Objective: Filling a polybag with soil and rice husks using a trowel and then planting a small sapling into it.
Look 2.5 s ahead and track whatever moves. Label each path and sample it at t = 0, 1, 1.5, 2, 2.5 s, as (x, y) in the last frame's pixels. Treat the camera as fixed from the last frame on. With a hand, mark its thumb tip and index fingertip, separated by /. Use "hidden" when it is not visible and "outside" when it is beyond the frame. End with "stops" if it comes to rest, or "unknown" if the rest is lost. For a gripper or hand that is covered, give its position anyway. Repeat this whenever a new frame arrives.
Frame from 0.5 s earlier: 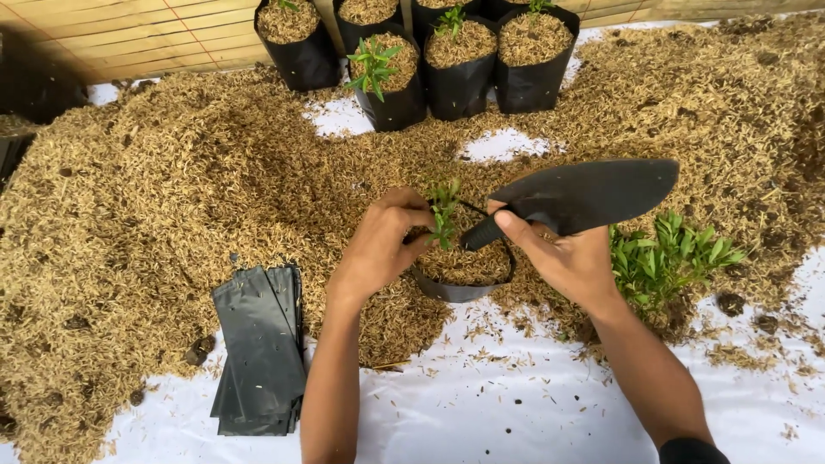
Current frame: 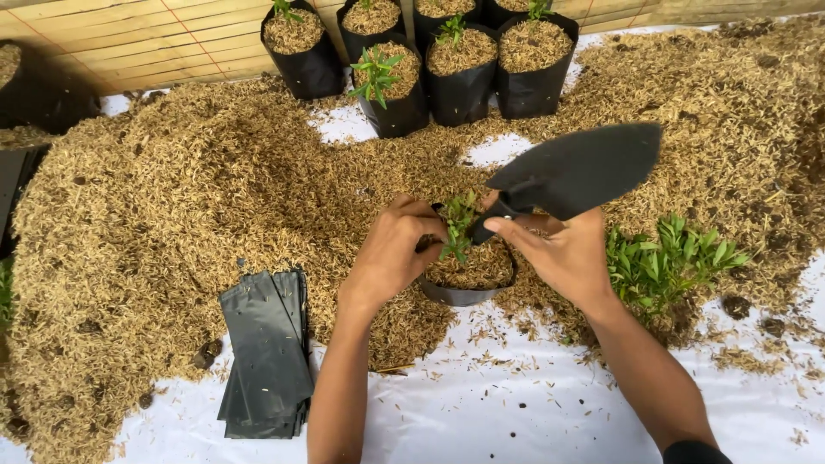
black garden trowel: (567, 174) (509, 90) (479, 137) (480, 137) (490, 160)
left hand: (438, 253)/(449, 241) (428, 249)/(437, 241) (417, 238)/(426, 229) (415, 238)/(427, 226) (402, 209)/(413, 198)
right hand: (487, 225)/(495, 188) (533, 131)/(538, 106) (515, 142)/(501, 130) (508, 141)/(510, 127) (522, 159)/(521, 134)

